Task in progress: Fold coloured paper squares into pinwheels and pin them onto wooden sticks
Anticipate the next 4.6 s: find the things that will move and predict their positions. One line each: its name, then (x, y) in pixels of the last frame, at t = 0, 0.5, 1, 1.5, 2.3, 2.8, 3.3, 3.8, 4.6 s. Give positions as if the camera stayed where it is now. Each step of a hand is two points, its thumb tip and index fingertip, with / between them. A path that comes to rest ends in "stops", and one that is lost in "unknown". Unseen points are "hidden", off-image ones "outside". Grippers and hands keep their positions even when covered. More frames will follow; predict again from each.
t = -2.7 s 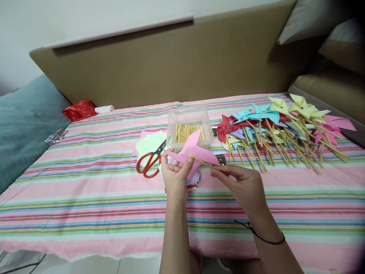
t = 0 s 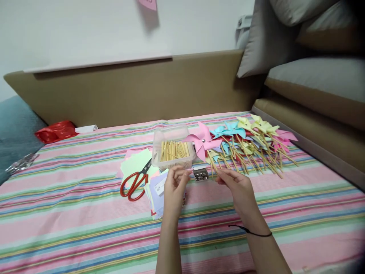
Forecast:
pink paper pinwheel on a stick: (204, 142) (250, 120) (240, 126) (239, 130) stops
lavender paper square: (160, 193) (160, 193) (160, 193) (160, 193) (160, 193) (170, 188) (191, 182) (197, 174) (205, 173)
left hand: (187, 171)/(183, 168) (191, 170)/(186, 167) (190, 169)/(186, 167) (169, 169)/(167, 170) (167, 193)/(163, 187) (164, 189)/(157, 186) (165, 190)/(158, 186) (170, 186)/(162, 178) (175, 167)/(191, 167)
right hand: (218, 170)/(217, 174) (256, 139)/(260, 144) (252, 140)/(261, 146) (214, 168)/(213, 173) (181, 187)/(180, 180) (180, 185)/(180, 177) (208, 178)/(207, 171) (213, 175)/(213, 167) (221, 177)/(222, 183)

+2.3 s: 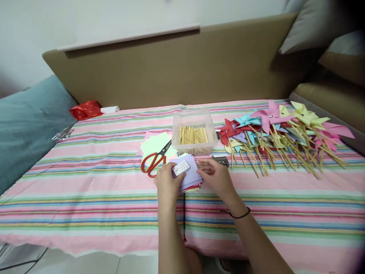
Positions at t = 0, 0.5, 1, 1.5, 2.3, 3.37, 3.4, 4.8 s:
lavender paper square: (188, 172) (189, 169) (214, 164) (220, 157) (227, 158) (215, 162) (216, 163) (219, 168)
left hand: (183, 174)/(179, 168) (181, 170)/(174, 166) (181, 170)/(174, 166) (187, 167)/(180, 159) (197, 149)/(211, 152) (216, 163)/(206, 154) (216, 163)/(207, 154) (219, 164)/(208, 157)
right hand: (198, 170)/(198, 163) (198, 168)/(198, 160) (230, 164)/(228, 157) (237, 162)/(236, 153) (246, 164)/(248, 170) (237, 166)/(228, 162) (237, 166)/(228, 162) (240, 167)/(233, 166)

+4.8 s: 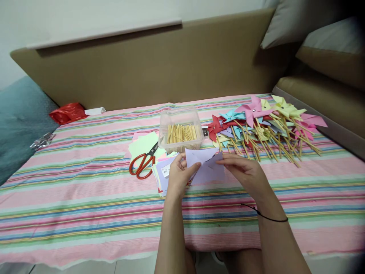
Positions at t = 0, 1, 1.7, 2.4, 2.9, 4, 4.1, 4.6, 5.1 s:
lavender paper square: (205, 166) (204, 164) (200, 162) (204, 164) (203, 166) (127, 182) (131, 180) (141, 187) (143, 186)
small white labelled box: (166, 171) (166, 171) (166, 171) (166, 171) (166, 171) (166, 171) (166, 171) (165, 174) (202, 175)
left hand: (203, 162)/(194, 156) (204, 163)/(194, 154) (200, 161)/(189, 154) (203, 163)/(192, 154) (206, 163)/(195, 156) (125, 176)/(119, 176) (130, 177)/(124, 176) (141, 182)/(128, 183) (141, 182)/(130, 182)
right hand: (224, 163)/(217, 163) (209, 164)/(213, 161) (212, 167)/(211, 158) (215, 161)/(216, 158) (215, 159)/(224, 147) (181, 175)/(173, 165) (181, 176)/(168, 164) (178, 174)/(168, 168) (207, 179)/(206, 171)

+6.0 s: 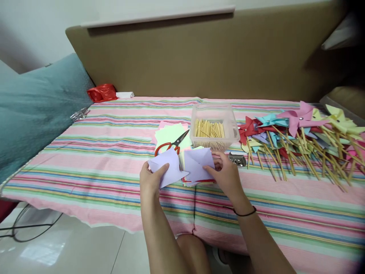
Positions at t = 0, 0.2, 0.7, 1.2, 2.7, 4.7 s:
lavender paper square: (168, 167) (170, 164) (160, 159) (161, 161) (155, 170) (191, 174)
lavender paper square: (199, 164) (217, 157) (213, 163) (207, 160) (194, 168) (260, 160)
stack of multicoloured paper squares: (198, 171) (198, 171) (198, 171) (198, 171) (194, 169) (240, 155)
left hand: (169, 163)/(159, 161) (171, 161)/(160, 158) (160, 156)/(150, 155) (160, 159)/(151, 156) (149, 170)/(142, 165) (184, 173)/(177, 161)
right hand: (205, 165)/(209, 154) (222, 161)/(223, 155) (216, 164)/(226, 158) (216, 166)/(226, 150) (198, 166)/(213, 159) (252, 159)/(252, 150)

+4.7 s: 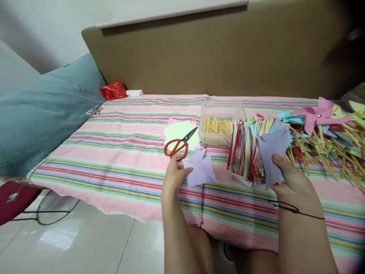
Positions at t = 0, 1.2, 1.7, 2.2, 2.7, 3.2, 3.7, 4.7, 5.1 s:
lavender paper square: (274, 155) (243, 152) (203, 166) (202, 167) (202, 164) (219, 158) (209, 154) (202, 151) (263, 156)
small white labelled box: (247, 179) (247, 179) (247, 179) (247, 179) (247, 179) (246, 177) (246, 174) (211, 155) (211, 155)
stack of multicoloured paper squares: (251, 151) (228, 148) (201, 165) (203, 167) (206, 163) stops
left hand: (192, 168)/(186, 156) (203, 167)/(199, 162) unknown
right hand: (264, 155)/(263, 146) (239, 151)/(240, 147) (204, 164)/(210, 152) (202, 167)/(217, 146) (208, 163)/(213, 158) (227, 162)/(232, 159) (239, 177)/(245, 173) (229, 154)/(228, 147) (278, 167)/(277, 158)

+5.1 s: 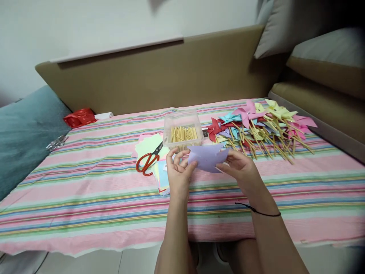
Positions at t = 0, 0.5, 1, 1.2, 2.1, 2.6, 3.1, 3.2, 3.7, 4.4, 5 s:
lavender paper square: (206, 158) (219, 156) (216, 160) (213, 159) (210, 158) stops
left hand: (197, 161)/(178, 150) (190, 137)/(202, 144) (217, 159)/(213, 154) (213, 158)/(209, 155) (211, 159)/(207, 156) (213, 159)/(208, 155) (211, 161)/(203, 152) (211, 162)/(203, 151) (214, 162)/(206, 151) (208, 155)/(197, 150) (207, 154)/(196, 149)
right hand: (217, 165)/(217, 157) (236, 154)/(234, 162) (231, 160)/(228, 162) (227, 164)/(224, 161) (213, 159)/(215, 158) (215, 156)/(224, 144) (216, 159)/(219, 160) (216, 157)/(218, 160) (211, 159)/(216, 161) (211, 156)/(221, 142) (212, 156)/(222, 143)

